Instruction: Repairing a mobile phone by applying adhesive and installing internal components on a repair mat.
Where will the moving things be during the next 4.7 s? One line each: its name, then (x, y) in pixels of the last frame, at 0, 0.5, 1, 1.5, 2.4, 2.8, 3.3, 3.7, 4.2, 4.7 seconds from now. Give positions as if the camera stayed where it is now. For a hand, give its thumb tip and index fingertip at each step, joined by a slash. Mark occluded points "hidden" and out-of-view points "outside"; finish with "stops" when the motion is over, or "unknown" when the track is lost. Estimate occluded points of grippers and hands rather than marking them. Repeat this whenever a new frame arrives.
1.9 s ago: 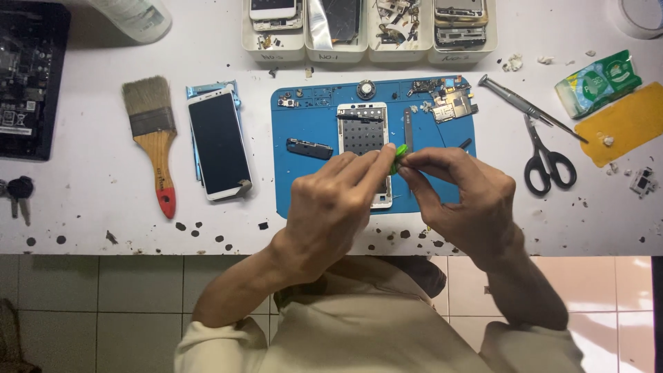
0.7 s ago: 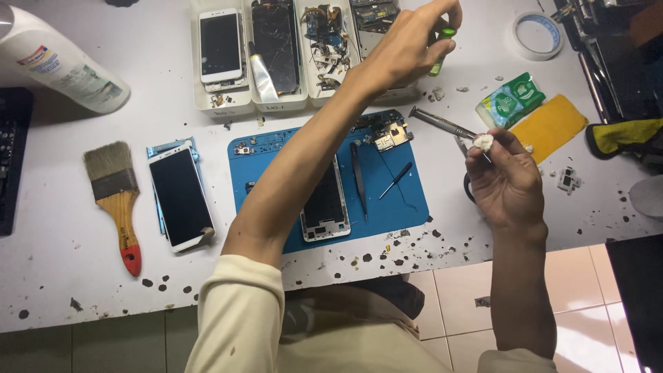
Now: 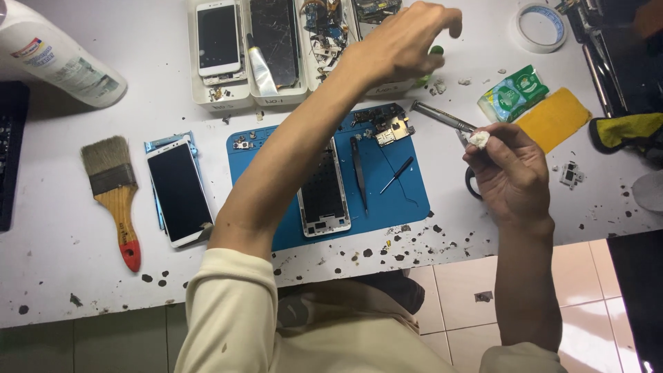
small white tissue wad: (479, 139) (378, 110) (274, 183) (276, 181) (273, 185) (271, 180) (270, 181) (269, 182) (268, 183) (257, 185)
left hand: (441, 58)/(452, 34) (364, 126)/(373, 87) (251, 187)/(255, 180) (251, 184)/(255, 179) (250, 185)/(253, 178) (244, 191)/(253, 182) (250, 188)/(260, 181) (249, 187)/(254, 180) stops
right hand: (491, 141)/(488, 127) (390, 113)/(384, 94) (288, 181)/(274, 174) (280, 175)/(275, 170) (280, 183)/(271, 178) (277, 181)/(265, 176) (279, 181)/(278, 183) (278, 180)/(277, 181) (273, 185)/(272, 184) (267, 185)/(264, 183)

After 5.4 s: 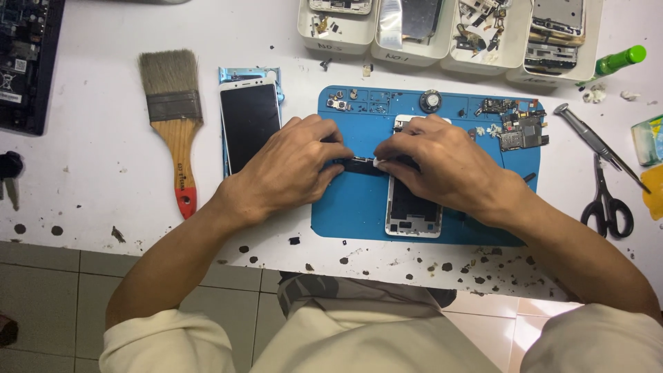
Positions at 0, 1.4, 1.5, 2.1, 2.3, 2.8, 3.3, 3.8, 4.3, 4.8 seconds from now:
small white tissue wad: (376, 163) (368, 159) (370, 160) (367, 160) (363, 158) (375, 158) (375, 161) (385, 163) (395, 164) (404, 166)
black phone speaker module: (358, 166) (355, 166) (357, 166) (354, 167) (353, 166) (358, 164) (364, 164) (375, 160) (391, 171) (394, 170)
left hand: (340, 166)/(348, 159) (342, 167)/(347, 160) (342, 167)/(347, 160) (342, 167)/(347, 160) (341, 166)/(348, 160) (342, 167)/(348, 159) (351, 165)/(356, 158) (364, 164)/(369, 159) (383, 171)/(379, 169) (384, 168)/(383, 165)
right hand: (384, 163)/(378, 157) (377, 163)/(371, 154) (378, 162)/(371, 153) (375, 162)/(368, 152) (372, 161)/(366, 152) (381, 162)/(378, 157) (384, 163)/(381, 162) (389, 156)/(386, 160) (407, 166)/(400, 167) (405, 168)/(405, 166)

